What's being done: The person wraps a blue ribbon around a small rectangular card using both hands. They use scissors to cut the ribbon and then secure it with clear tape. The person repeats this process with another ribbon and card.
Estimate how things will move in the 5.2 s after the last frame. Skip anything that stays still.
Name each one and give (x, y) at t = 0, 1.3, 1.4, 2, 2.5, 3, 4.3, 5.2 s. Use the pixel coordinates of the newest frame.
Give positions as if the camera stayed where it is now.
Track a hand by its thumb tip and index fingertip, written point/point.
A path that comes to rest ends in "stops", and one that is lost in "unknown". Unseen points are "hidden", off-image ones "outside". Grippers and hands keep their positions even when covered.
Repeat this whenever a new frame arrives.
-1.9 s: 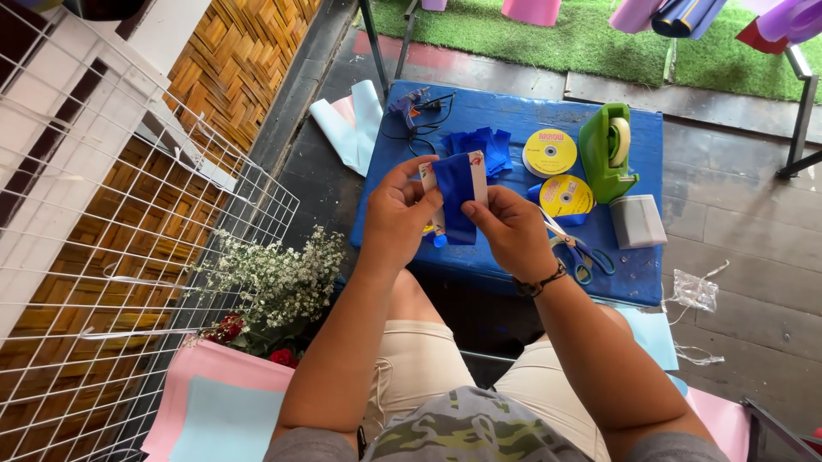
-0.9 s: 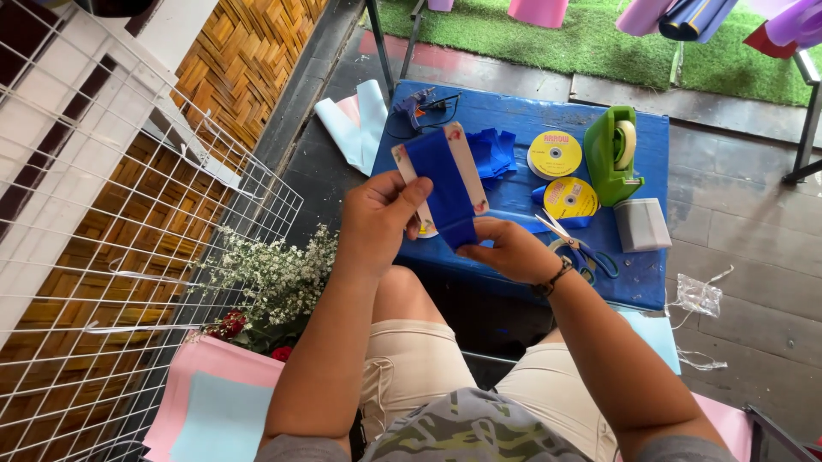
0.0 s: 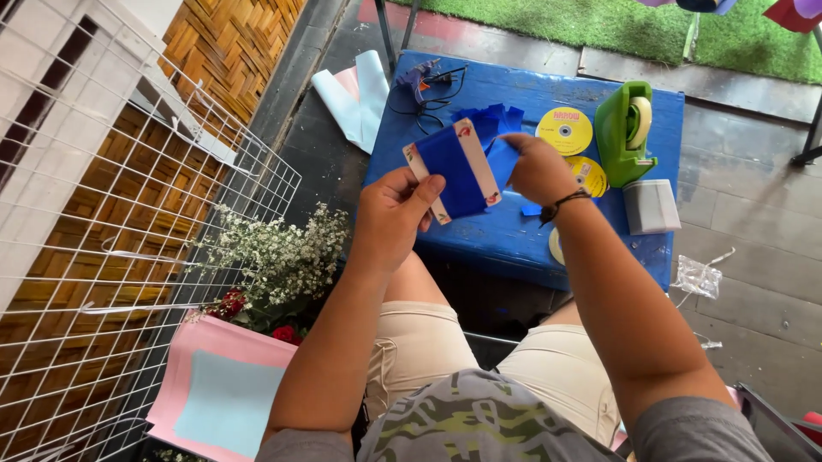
small white card with floral corners: (452, 171) (461, 146) (448, 136) (356, 98) (207, 61) (209, 50) (414, 133) (454, 158)
long blue satin ribbon: (460, 173) (469, 160) (463, 155) (384, 134) (299, 109) (282, 98) (418, 151) (460, 179)
yellow ribbon spool: hidden (512, 199) (505, 189) (512, 193) (512, 194) (502, 184) stops
left hand: (442, 175)/(437, 200) (451, 156)/(453, 174) (434, 147)/(439, 165) (343, 117)/(350, 128) (203, 80)/(208, 88) (203, 69)/(215, 78) (403, 140)/(403, 153) (441, 158)/(438, 178)
right hand: (506, 160)/(493, 138) (511, 217)/(519, 213) (523, 211)/(522, 201) (518, 223)/(525, 204) (502, 233)/(506, 220) (486, 210)/(486, 217) (483, 172)/(472, 153) (472, 233)/(476, 230)

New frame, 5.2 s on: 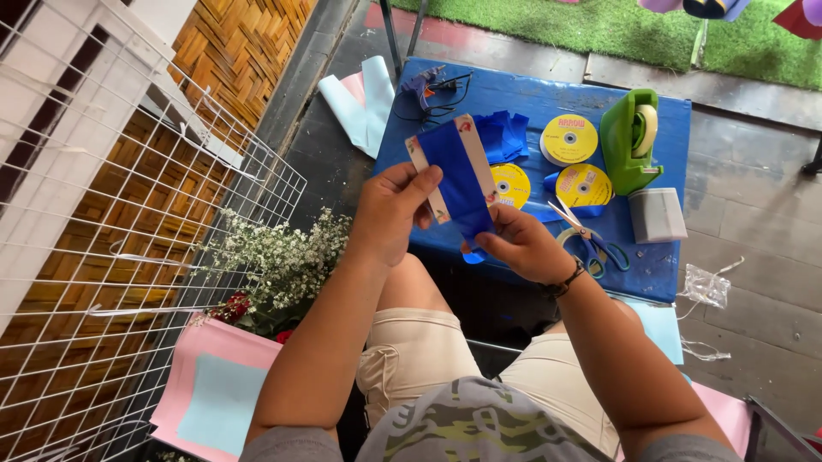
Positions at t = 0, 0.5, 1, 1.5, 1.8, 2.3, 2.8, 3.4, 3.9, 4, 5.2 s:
small white card with floral corners: (452, 169) (498, 274) (464, 269) (433, 187) (457, 180) (470, 177) (476, 182) (477, 186) (450, 185) (448, 187) (421, 162)
long blue satin ribbon: (459, 190) (495, 256) (488, 220) (453, 203) (467, 190) (478, 195) (476, 186) (480, 191) (456, 195) (454, 197) (468, 202)
left hand: (439, 169)/(436, 189) (488, 267)/(477, 275) (454, 268)/(447, 270) (432, 189)/(429, 186) (446, 189)/(444, 192) (447, 179)/(445, 180) (456, 188)/(462, 195) (449, 188)/(429, 167) (451, 183)/(446, 207) (445, 185)/(443, 209) (420, 161)/(424, 186)
right hand: (471, 243)/(475, 240) (479, 203)/(478, 183) (510, 162)/(503, 146) (467, 287)/(456, 243) (493, 211)/(490, 206) (473, 202)/(483, 200) (472, 208)/(500, 170) (487, 205)/(480, 203) (528, 154)/(514, 164) (507, 166)/(505, 180) (536, 259)/(531, 238)

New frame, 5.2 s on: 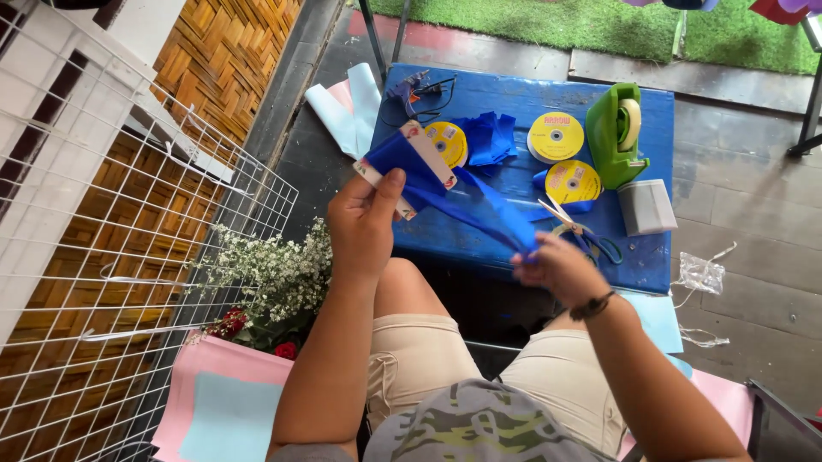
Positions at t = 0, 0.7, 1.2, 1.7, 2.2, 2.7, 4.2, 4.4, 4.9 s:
small white card with floral corners: (405, 169) (416, 181) (440, 190) (446, 189) (502, 283) (478, 283) (460, 169) (456, 165) (447, 171)
long blue satin ribbon: (456, 205) (441, 200) (443, 194) (454, 204) (499, 263) (496, 242) (463, 172) (464, 171) (452, 175)
left hand: (403, 169)/(410, 193) (411, 182)/(420, 192) (434, 185)/(434, 218) (439, 187)/(441, 212) (504, 278)/(491, 289) (479, 285)/(470, 261) (432, 173)/(444, 158) (426, 174)/(433, 157) (428, 178)/(437, 170)
right hand: (529, 257)/(523, 237) (479, 219)/(490, 213) (478, 230)/(489, 199) (473, 251)/(469, 245) (497, 222)/(490, 203) (512, 193)/(499, 184) (476, 197)/(484, 193) (479, 199)/(495, 181) (469, 196)/(477, 201)

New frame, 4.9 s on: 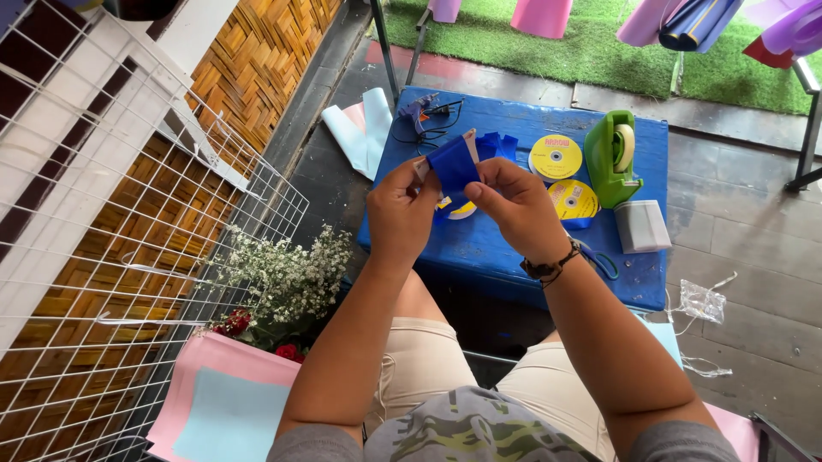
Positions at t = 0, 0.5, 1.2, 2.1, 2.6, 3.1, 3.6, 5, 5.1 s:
small white card with floral corners: (450, 163) (458, 161) (463, 179) (454, 157) (419, 148) (423, 139) (402, 113) (430, 129) (428, 132)
long blue satin ribbon: (453, 167) (463, 163) (463, 181) (454, 161) (424, 155) (451, 154) (432, 139) (449, 167) (447, 171)
yellow ribbon spool: (455, 201) (455, 201) (455, 201) (455, 201) (455, 201) (495, 186) (571, 163) (504, 178) (504, 178)
left hand: (432, 168)/(440, 160) (442, 168)/(449, 161) (455, 160)/(446, 154) (456, 170)/(451, 187) (421, 168)/(423, 185) (425, 165)/(429, 160) (411, 135)/(417, 148) (427, 144)/(428, 163) (427, 150)/(429, 162)
right hand: (468, 188)/(476, 193) (474, 189)/(499, 146) (471, 196)/(478, 205) (459, 219)/(454, 196) (448, 171)/(454, 192) (524, 92)/(521, 87) (527, 195)/(525, 179) (484, 244)/(491, 253) (482, 247)/(494, 256)

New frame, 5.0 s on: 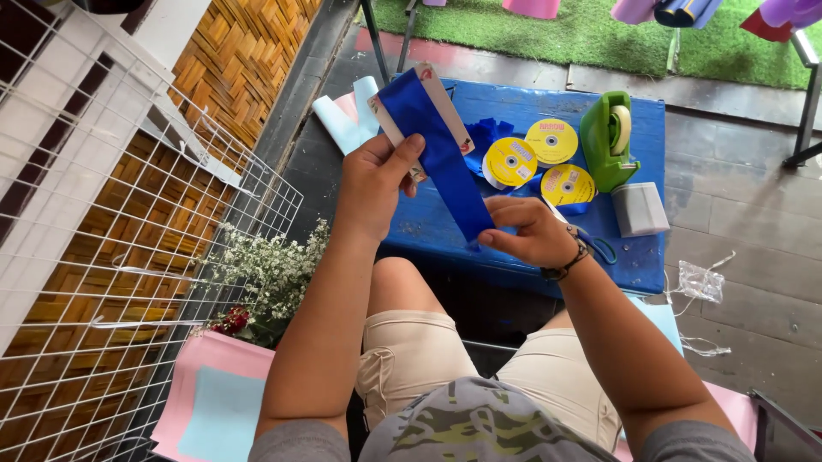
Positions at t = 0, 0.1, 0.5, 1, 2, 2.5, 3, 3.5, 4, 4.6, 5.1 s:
small white card with floral corners: (421, 122) (420, 125) (464, 188) (471, 266) (398, 186) (419, 211) (411, 226) (435, 206) (447, 200) (447, 199) (413, 163)
long blue satin ribbon: (443, 160) (441, 165) (463, 190) (482, 232) (439, 186) (445, 207) (438, 211) (440, 211) (452, 207) (448, 204) (419, 172)
left hand: (419, 138)/(421, 156) (419, 143)/(422, 156) (455, 200)/(448, 216) (463, 272)/(447, 287) (382, 187)/(381, 184) (412, 221)/(410, 216) (393, 226)/(393, 223) (425, 222)/(418, 222) (439, 213)/(435, 220) (436, 181)/(432, 207) (396, 154)/(407, 170)
right hand: (481, 238)/(489, 247) (479, 241)/(492, 250) (476, 229)/(474, 217) (509, 160)/(506, 151) (482, 204)/(477, 184) (459, 215)/(462, 212) (472, 214)/(468, 201) (445, 243)/(441, 227) (448, 214)/(459, 211) (456, 220)/(456, 204) (456, 204)/(443, 179)

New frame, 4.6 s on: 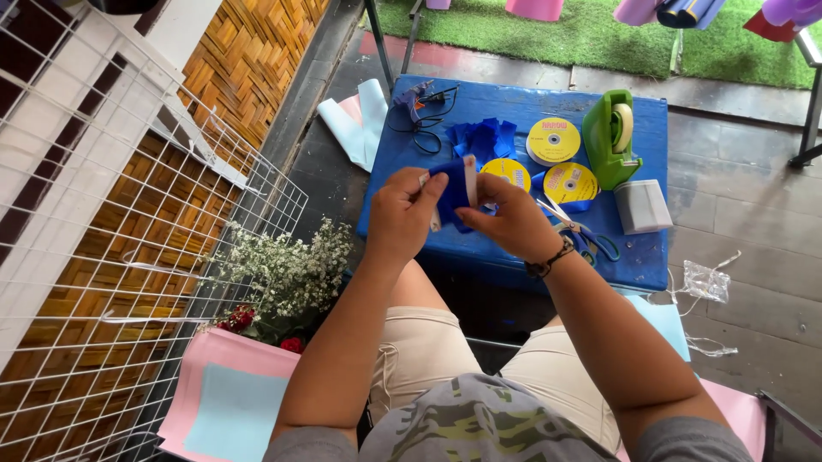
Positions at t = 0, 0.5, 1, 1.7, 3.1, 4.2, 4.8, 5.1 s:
small white card with floral corners: (450, 190) (416, 153) (413, 147) (417, 150) (432, 172) (442, 193) (454, 189) (454, 192)
long blue satin ribbon: (451, 195) (422, 162) (424, 159) (426, 163) (437, 179) (455, 196) (466, 190) (465, 194)
blue-handled scissors: (577, 230) (577, 230) (577, 230) (577, 230) (577, 230) (576, 227) (551, 255) (506, 252)
left hand: (438, 171)/(435, 198) (400, 144)/(410, 160) (390, 141)/(401, 159) (397, 135)/(407, 162) (449, 190)/(443, 208) (464, 192)/(458, 202) (474, 185)/(475, 197) (474, 188)/(475, 200)
right hand: (459, 211)/(459, 196) (458, 195)/(446, 171) (454, 202)/(457, 180) (455, 200)/(454, 192) (461, 193)/(454, 187) (585, 256)/(592, 240) (533, 278)/(528, 264) (508, 283)/(492, 268)

